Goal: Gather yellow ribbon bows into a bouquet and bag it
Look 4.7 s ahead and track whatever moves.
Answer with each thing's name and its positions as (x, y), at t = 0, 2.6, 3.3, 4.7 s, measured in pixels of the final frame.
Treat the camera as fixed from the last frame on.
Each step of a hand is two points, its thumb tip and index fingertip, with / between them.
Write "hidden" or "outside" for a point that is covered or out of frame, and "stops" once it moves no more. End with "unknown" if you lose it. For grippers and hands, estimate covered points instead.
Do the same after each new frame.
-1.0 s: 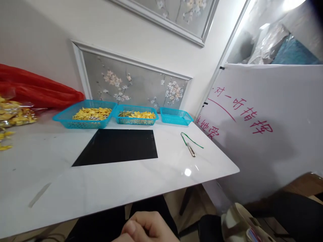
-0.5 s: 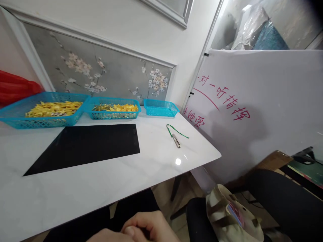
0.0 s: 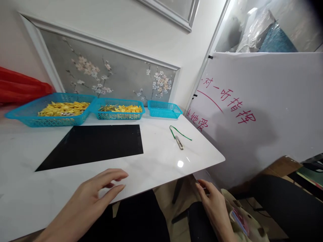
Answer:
thin gold thread: hidden (130, 225) (110, 219) (119, 225)
left hand: (123, 184)/(126, 177) (76, 201)/(62, 231) (92, 215)/(110, 226) (112, 221)/(117, 195)
right hand: (198, 183)/(198, 182) (189, 167)/(183, 170) (136, 166)/(138, 180) (134, 174)/(136, 188)

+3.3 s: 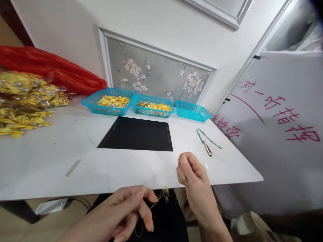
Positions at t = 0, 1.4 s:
thin gold thread: (161, 196) (172, 202)
left hand: (147, 187)/(157, 201) (160, 197)/(158, 178)
right hand: (182, 156)/(182, 170) (183, 163)/(183, 176)

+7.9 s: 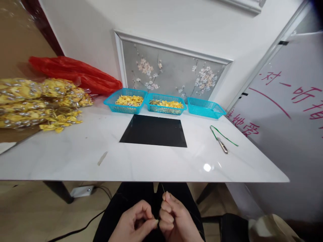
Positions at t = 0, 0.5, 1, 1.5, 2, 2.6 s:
thin gold thread: (164, 192) (176, 191) (172, 187) (168, 186) (163, 191) (162, 192)
left hand: (156, 217)/(151, 223) (90, 200)/(93, 195) (147, 197)/(149, 182) (166, 193)/(166, 186) (159, 186)/(154, 201) (156, 189)/(151, 203)
right hand: (168, 194)/(166, 200) (182, 191)/(182, 204) (186, 177)/(185, 193) (179, 174)/(179, 190) (168, 190)/(171, 205) (171, 193)/(172, 203)

